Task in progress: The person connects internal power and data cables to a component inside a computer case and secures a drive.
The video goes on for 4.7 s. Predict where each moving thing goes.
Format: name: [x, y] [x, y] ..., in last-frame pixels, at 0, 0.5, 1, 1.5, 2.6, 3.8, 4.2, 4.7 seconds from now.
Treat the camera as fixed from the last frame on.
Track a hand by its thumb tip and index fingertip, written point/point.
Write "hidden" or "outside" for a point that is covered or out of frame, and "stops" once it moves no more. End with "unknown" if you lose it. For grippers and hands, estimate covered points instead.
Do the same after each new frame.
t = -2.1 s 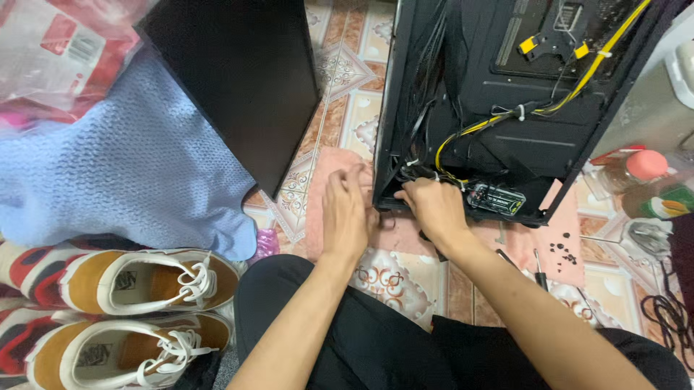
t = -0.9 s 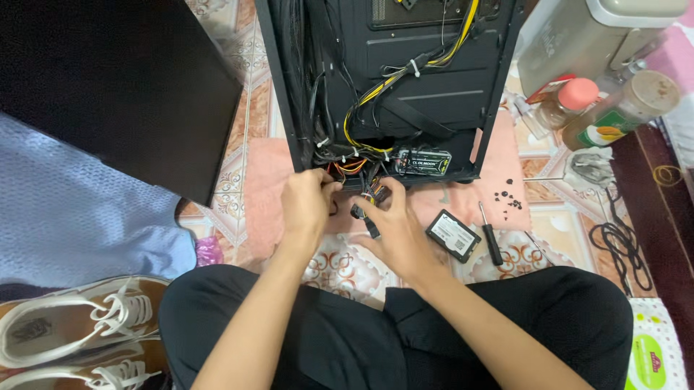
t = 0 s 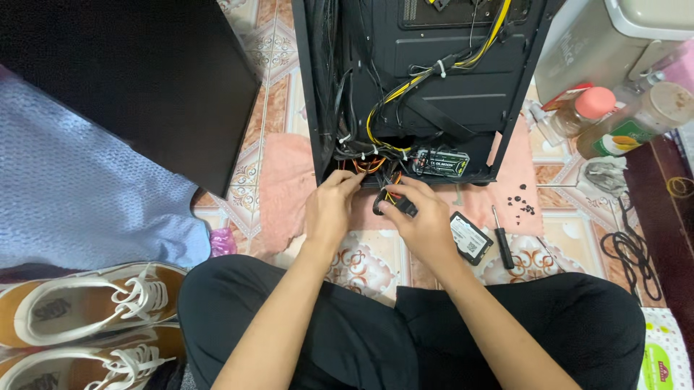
zip-tied bundle of power cables: [393, 202] [393, 198] [395, 197] [391, 196] [381, 211] [385, 204] [384, 201] [382, 192]
orange, yellow and red SATA power cable: [364, 167] [360, 172] [358, 181] [361, 191] [361, 212] [366, 205] [359, 213] [354, 213]
left hand: [356, 186]/[367, 179] [364, 190]/[353, 177] [352, 207]/[345, 206] [380, 231]/[385, 228] [348, 203]/[339, 182] [367, 220]/[366, 226] [345, 199]/[373, 224] [335, 216]/[369, 234]
right hand: [380, 204]/[386, 187] [391, 203]/[392, 188] [395, 203]/[394, 188] [394, 204]/[393, 188] [355, 161]/[353, 168] [396, 183]/[388, 175] [397, 200]/[389, 190] [373, 210]/[373, 206]

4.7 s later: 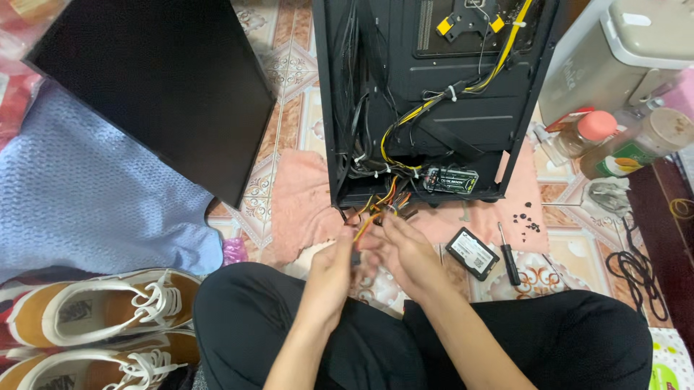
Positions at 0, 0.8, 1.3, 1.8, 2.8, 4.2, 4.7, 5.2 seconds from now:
zip-tied bundle of power cables: [393, 206] [391, 215] [394, 215] [394, 215] [394, 215] [401, 188] [390, 183] [400, 181]
orange, yellow and red SATA power cable: [365, 225] [368, 206] [365, 235] [365, 247] [378, 173] [378, 171] [366, 170] [370, 176]
left hand: [348, 228]/[379, 246] [367, 225]/[348, 201] [345, 203]/[355, 198] [362, 210]/[372, 204] [380, 179]/[377, 168] [387, 175]/[383, 173] [360, 169]/[359, 165] [366, 191]/[361, 180]
right hand: [383, 223]/[383, 220] [376, 230]/[383, 218] [409, 238]/[413, 231] [398, 225]/[406, 215] [401, 170]/[389, 150] [387, 220]/[385, 212] [383, 208]/[372, 194] [373, 188]/[377, 198]

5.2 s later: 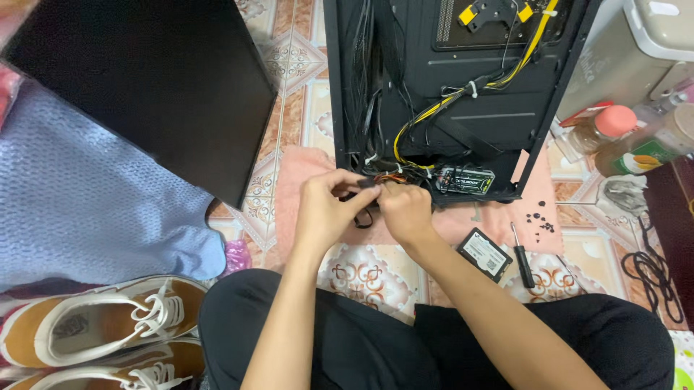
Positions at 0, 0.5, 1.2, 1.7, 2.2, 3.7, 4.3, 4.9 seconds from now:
zip-tied bundle of power cables: [411, 182] [419, 213] [410, 216] [390, 196] [379, 191] [379, 178] [393, 185] [397, 180]
orange, yellow and red SATA power cable: [382, 179] [374, 195] [373, 188] [366, 188] [356, 190] [347, 184] [366, 184] [361, 186]
left hand: [377, 195]/[372, 183] [358, 218]/[367, 207] [371, 212]/[369, 198] [362, 201]/[357, 189] [352, 199]/[349, 186] [339, 193]/[342, 185] stops
right hand: [382, 188]/[385, 198] [373, 220]/[375, 220] [393, 238]/[424, 205] [374, 188]/[373, 193] [359, 195]/[375, 198] [379, 186]/[381, 194] [384, 224]/[386, 202] [363, 197]/[379, 180]

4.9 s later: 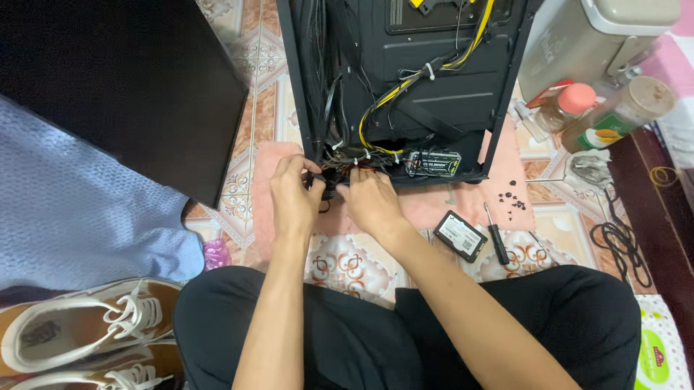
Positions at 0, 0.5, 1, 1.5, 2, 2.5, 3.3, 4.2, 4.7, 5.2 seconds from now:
orange, yellow and red SATA power cable: [332, 175] [333, 175] [342, 175] [354, 181] [348, 170] [340, 171] [349, 174] [363, 174] [363, 172] [359, 169]
left hand: [313, 180]/[315, 172] [340, 179]/[327, 173] [342, 205]/[340, 196] [362, 191]/[360, 187] [350, 174]/[351, 189] [344, 172]/[350, 188] [357, 181]/[368, 187] [349, 169]/[360, 173] [348, 167]/[359, 168] [346, 162]/[355, 164]
right hand: [338, 188]/[353, 170] [337, 208]/[345, 174] [367, 199]/[348, 170] [376, 205]/[363, 197] [359, 196]/[343, 166] [358, 166]/[359, 149] [350, 156]/[366, 140] [354, 151]/[365, 139] stops

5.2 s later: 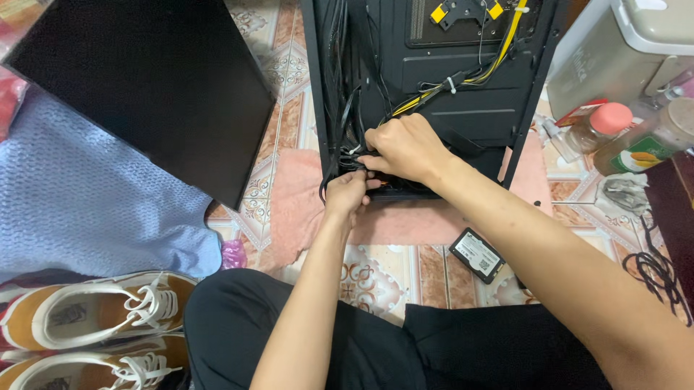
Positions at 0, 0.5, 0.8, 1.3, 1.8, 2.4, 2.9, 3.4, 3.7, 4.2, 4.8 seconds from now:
orange, yellow and red SATA power cable: [375, 180] [366, 178] [362, 176] stops
black SATA data cable: [324, 186] hidden hidden hidden hidden [322, 190] [316, 234] [347, 253] [354, 242] [346, 229] [329, 216]
left hand: [363, 172]/[372, 175] [355, 180]/[354, 178] [342, 176]/[299, 153] [358, 173]/[336, 141] [359, 171]/[333, 132] [340, 209]/[332, 209] [328, 232]/[335, 229] [340, 227]/[329, 202] [336, 183]/[330, 167] [323, 151]/[322, 126] [322, 109]/[318, 129]
right hand: [367, 158]/[378, 148] [393, 170]/[393, 170] [379, 175]/[376, 169] [374, 169]/[379, 182] [374, 171]/[377, 183] [370, 212]/[366, 202] [335, 231]/[340, 224] [365, 218]/[365, 203] [370, 216]/[369, 198] [383, 193]/[380, 184] [383, 173]/[376, 171]

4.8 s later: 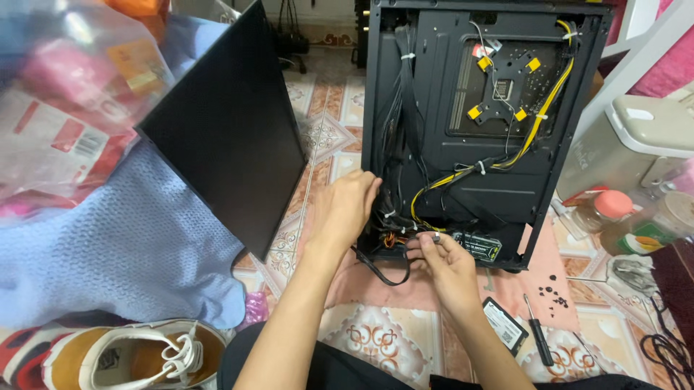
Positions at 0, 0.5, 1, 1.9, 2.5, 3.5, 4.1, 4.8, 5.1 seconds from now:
black SATA data cable: [382, 275] [413, 289] [414, 266] [399, 199] [398, 202] [391, 201] [395, 202] [394, 201] [388, 203]
left hand: [380, 179]/[371, 195] [381, 235]/[383, 224] [404, 176]/[404, 162] [396, 149]/[402, 143] [405, 158]/[401, 133] [406, 157]/[392, 134] [403, 150]/[399, 126] [404, 138]/[396, 135] [394, 150]/[364, 136]
right hand: [424, 237]/[416, 235] [439, 243]/[439, 243] [422, 221]/[418, 218] [415, 227]/[416, 219] [413, 245]/[412, 240] [412, 248]/[411, 242] [412, 247]/[413, 243] [411, 247]/[412, 241] [408, 244]/[411, 234]

